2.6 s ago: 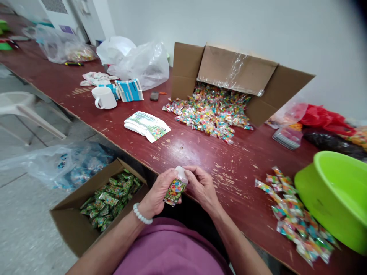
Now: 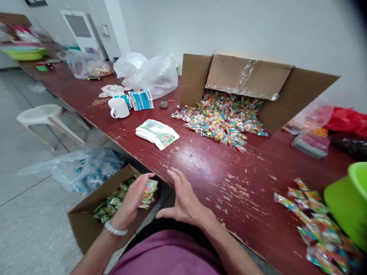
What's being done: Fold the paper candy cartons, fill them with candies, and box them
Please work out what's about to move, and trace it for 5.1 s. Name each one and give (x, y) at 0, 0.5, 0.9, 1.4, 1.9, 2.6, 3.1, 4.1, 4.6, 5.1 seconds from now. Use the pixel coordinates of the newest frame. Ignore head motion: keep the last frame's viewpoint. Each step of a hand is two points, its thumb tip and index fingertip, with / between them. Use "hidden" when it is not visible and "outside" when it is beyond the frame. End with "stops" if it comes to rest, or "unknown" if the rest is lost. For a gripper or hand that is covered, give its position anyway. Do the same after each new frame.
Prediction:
green printed candy carton: (166, 139) (166, 139) (166, 139) (166, 139) (168, 138) (185, 192) (185, 194) (187, 201) stops
left hand: (149, 178)/(151, 176) (167, 143)/(161, 137) (167, 143)/(162, 141) (168, 142)/(163, 139) (168, 142)/(163, 137) (190, 201)/(196, 196) (197, 212)/(198, 206) (193, 189)/(191, 186) (186, 178)/(197, 187) (189, 180)/(198, 183)
right hand: (161, 210)/(170, 172) (192, 179)/(188, 174) (192, 178)/(189, 174) (192, 179)/(189, 175) (192, 179)/(189, 175) (197, 177)/(195, 179) (198, 187)/(191, 178) (198, 184)/(199, 183) (196, 186)/(193, 191) (196, 189)/(197, 193)

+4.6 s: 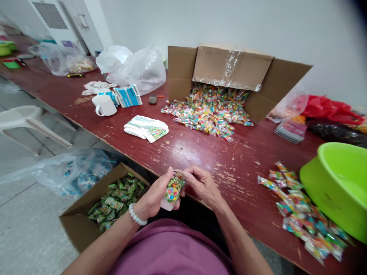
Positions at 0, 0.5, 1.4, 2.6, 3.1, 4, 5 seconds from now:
green printed candy carton: (173, 190) (174, 190) (145, 218) (168, 192) (166, 195) (141, 191) hidden
green printed candy carton: (157, 132) (157, 132) (157, 132) (157, 132) (157, 132) (157, 132) (165, 143)
left hand: (174, 168)/(186, 177) (176, 170)/(187, 173) (147, 217)/(152, 207) (172, 175)/(180, 180) (172, 171)/(179, 180) (144, 178)/(151, 176) (162, 145)/(158, 146)
right hand: (183, 174)/(182, 179) (182, 177)/(184, 181) (223, 143)/(220, 142) (182, 178)/(180, 173) (175, 183)/(172, 184) (169, 199)/(182, 167) (188, 173)/(190, 165)

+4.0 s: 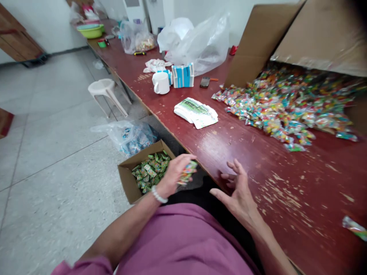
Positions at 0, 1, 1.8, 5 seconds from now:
green printed candy carton: (205, 120) (214, 131) (230, 173) (206, 178)
left hand: (191, 161)/(195, 161) (211, 133)/(206, 133) (244, 194)/(239, 187) (203, 174)/(208, 163)
right hand: (211, 190)/(231, 163) (237, 171)/(239, 163) (245, 173)/(240, 166) unknown

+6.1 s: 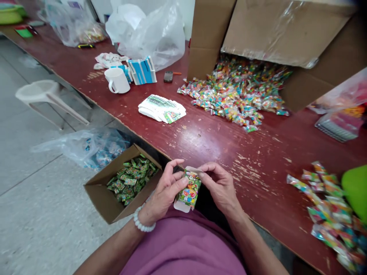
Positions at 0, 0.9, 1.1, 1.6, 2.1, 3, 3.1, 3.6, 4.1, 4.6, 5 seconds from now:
green printed candy carton: (188, 189) (183, 190) (181, 189) (171, 147) (175, 152) (188, 179) (186, 177) (181, 181) (179, 180) (177, 182) (175, 179)
left hand: (189, 178)/(185, 164) (185, 168)/(197, 175) (184, 165)/(196, 170) (173, 140)/(171, 136) (176, 149)/(170, 142) (194, 186)/(195, 171) (191, 184)/(193, 170) (185, 166)/(191, 168) (180, 157)/(190, 164) (180, 159)/(189, 163) (177, 162)/(181, 163)
right hand: (199, 173)/(199, 173) (189, 177)/(189, 178) (189, 176)/(184, 178) (213, 131)/(216, 121) (222, 132)/(220, 129) (194, 162)/(194, 166) (195, 166)/(193, 167) (189, 171)/(188, 165) (188, 169)/(186, 171) (183, 172)/(183, 173) (173, 188)/(174, 164)

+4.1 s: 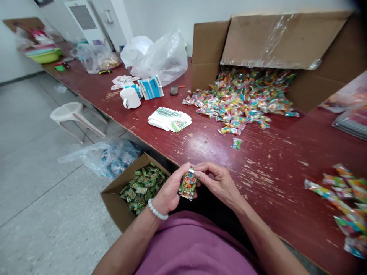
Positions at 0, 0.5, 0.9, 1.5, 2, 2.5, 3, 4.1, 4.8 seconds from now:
green printed candy carton: (180, 125) (180, 125) (180, 125) (180, 125) (180, 125) (200, 156) (199, 180) (205, 177) (201, 175)
left hand: (189, 163)/(198, 169) (188, 165)/(198, 168) (186, 167)/(190, 169) (158, 145)/(154, 138) (180, 127)/(175, 122) (197, 155)/(194, 152) (202, 169)/(215, 180) (212, 170)/(217, 182) (203, 153)/(219, 164)
right hand: (196, 174)/(194, 176) (192, 177)/(192, 178) (183, 193)/(183, 170) (197, 166)/(198, 152) (199, 165)/(196, 159) (213, 151)/(214, 146) (211, 164)/(208, 157) (210, 177)/(209, 168) (201, 184)/(210, 165)

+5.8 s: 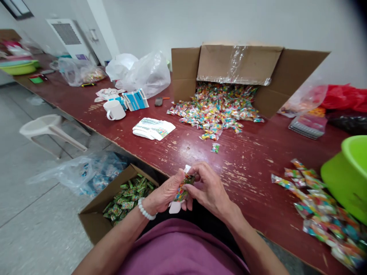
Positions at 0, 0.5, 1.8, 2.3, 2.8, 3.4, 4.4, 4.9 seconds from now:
green printed candy carton: (181, 189) (182, 194) (181, 189) (186, 186) (187, 182) (186, 195) (184, 200) (184, 199)
left hand: (183, 169)/(193, 196) (187, 173)/(197, 197) (196, 191)/(193, 185) (194, 187)/(194, 182) (186, 184)/(179, 167) (187, 183)/(182, 179) (184, 175)/(199, 181) (186, 176)/(198, 177)
right hand: (190, 184)/(189, 177) (193, 185)/(194, 183) (190, 180)/(188, 182) (190, 180)/(189, 172) (190, 177)/(195, 171) (192, 181)/(191, 174) (190, 182)/(190, 187) (191, 185)/(191, 189)

